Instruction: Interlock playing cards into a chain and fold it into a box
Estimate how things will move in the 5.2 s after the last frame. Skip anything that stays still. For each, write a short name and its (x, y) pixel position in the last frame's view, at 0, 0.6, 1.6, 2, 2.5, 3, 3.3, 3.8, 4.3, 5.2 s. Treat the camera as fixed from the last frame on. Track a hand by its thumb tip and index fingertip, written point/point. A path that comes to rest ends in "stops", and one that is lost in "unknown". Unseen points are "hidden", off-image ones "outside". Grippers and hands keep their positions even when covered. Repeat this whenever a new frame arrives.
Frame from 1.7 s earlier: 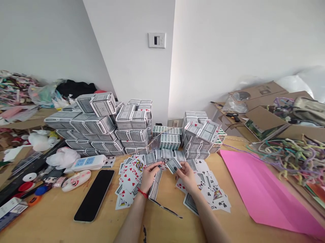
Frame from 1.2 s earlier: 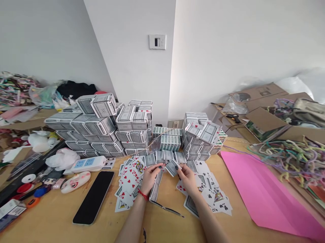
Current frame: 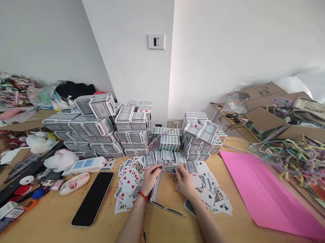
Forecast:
flat playing card: hidden hidden hidden hidden (189, 178) (188, 178) (183, 173) (177, 171) (176, 172) (172, 173)
right hand: (176, 171)/(174, 172) (176, 171)/(174, 171) (173, 172)/(170, 176) (171, 176)/(166, 172) (192, 187)/(189, 174) (190, 183)/(191, 176) (187, 172)/(183, 174) (184, 173)/(177, 173) (183, 176)/(174, 175) (181, 178)/(172, 176)

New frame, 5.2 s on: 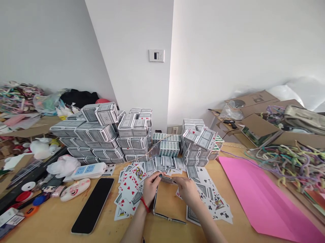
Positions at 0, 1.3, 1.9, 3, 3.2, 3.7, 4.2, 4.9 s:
chain of interlocked playing cards: (154, 205) (154, 206) (156, 206) (162, 210) (162, 210) (161, 210) (160, 209) (160, 207)
flat playing card: (172, 179) (174, 180) (171, 180) (171, 181) (172, 180) (170, 186) hidden hidden
left hand: (162, 176)/(165, 172) (163, 177)/(166, 174) (164, 178)/(168, 175) (163, 183)/(170, 179) (165, 182)/(170, 177) (164, 182)/(170, 182) (161, 182)/(167, 182) (166, 183)/(165, 181)
right hand: (180, 184)/(172, 181) (181, 181)/(174, 182) (176, 182)/(171, 181) (175, 181)/(173, 182) (174, 182)/(173, 186) (175, 190)/(171, 193) (165, 185)/(168, 192) (165, 184)/(167, 195)

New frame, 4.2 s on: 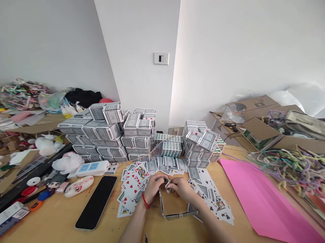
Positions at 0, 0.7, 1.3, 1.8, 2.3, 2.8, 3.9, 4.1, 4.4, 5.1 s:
chain of interlocked playing cards: (162, 207) (162, 206) (164, 208) (168, 211) stops
folded gray-backed playing card: hidden (181, 164) (181, 164) (181, 164) (181, 164) hidden (184, 188) (181, 188) (182, 188) (181, 183)
left hand: (164, 181)/(169, 181) (169, 182)/(168, 181) (171, 183)/(172, 178) (164, 180)/(172, 175) (165, 175)/(172, 176) (166, 176)/(172, 177) (166, 182)/(172, 173) stops
right hand: (167, 184)/(170, 191) (167, 184)/(169, 195) (171, 186)/(170, 179) (180, 185)/(174, 179) (185, 171)/(180, 160) unknown

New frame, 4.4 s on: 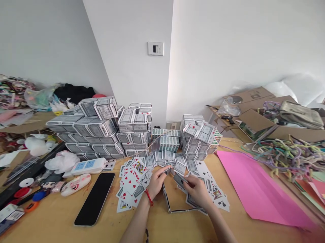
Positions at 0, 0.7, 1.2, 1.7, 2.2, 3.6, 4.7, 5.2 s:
folded gray-backed playing card: (180, 181) (179, 176) (177, 177) (172, 175) (170, 175) hidden hidden hidden
left hand: (166, 175)/(171, 166) (166, 175)/(171, 167) (166, 175)/(173, 169) (164, 175)/(171, 169) (163, 175)/(168, 168) (155, 170)/(164, 175) (156, 176)/(162, 170) (156, 174)/(162, 170)
right hand: (184, 181)/(183, 187) (183, 181)/(181, 186) (183, 180)/(183, 187) (177, 179)/(177, 187) (172, 183)/(170, 180) (187, 177)/(188, 181) (186, 183)/(185, 185) (184, 185)/(180, 187)

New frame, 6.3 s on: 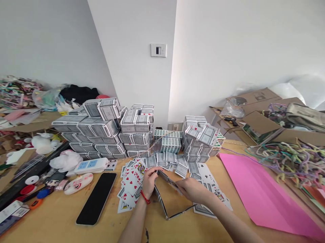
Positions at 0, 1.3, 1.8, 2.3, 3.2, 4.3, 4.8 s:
chain of interlocked playing cards: (163, 207) (164, 208) (165, 208) (165, 208) (167, 210) (168, 210) (169, 205)
playing card with court figure: (171, 182) (166, 178) (166, 177) (165, 177) (167, 179) hidden hidden
right hand: (180, 186)/(181, 194) (176, 185)/(174, 189) (172, 183)/(169, 178) (171, 182)/(168, 177) (172, 183)/(173, 185) (177, 183)/(170, 170) (170, 179)/(174, 183)

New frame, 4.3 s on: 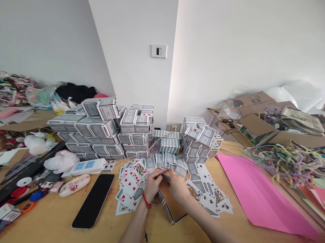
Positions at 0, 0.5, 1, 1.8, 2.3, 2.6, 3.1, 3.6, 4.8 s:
chain of interlocked playing cards: (168, 211) (169, 206) (168, 210) (168, 208) (170, 208) (172, 205) (160, 202) (153, 203) (153, 208)
left hand: (162, 177)/(167, 171) (160, 174)/(164, 170) (161, 176)/(166, 173) (162, 178)/(168, 175) (174, 183)/(170, 178) (173, 179)/(174, 178) (168, 180)/(167, 179) stops
right hand: (176, 184)/(169, 171) (170, 180)/(173, 184) (168, 186)/(171, 191) (187, 176)/(183, 164) (185, 169)/(185, 171) (187, 169)/(184, 168) (184, 174)/(178, 168) (183, 175)/(179, 168) (181, 176)/(178, 168)

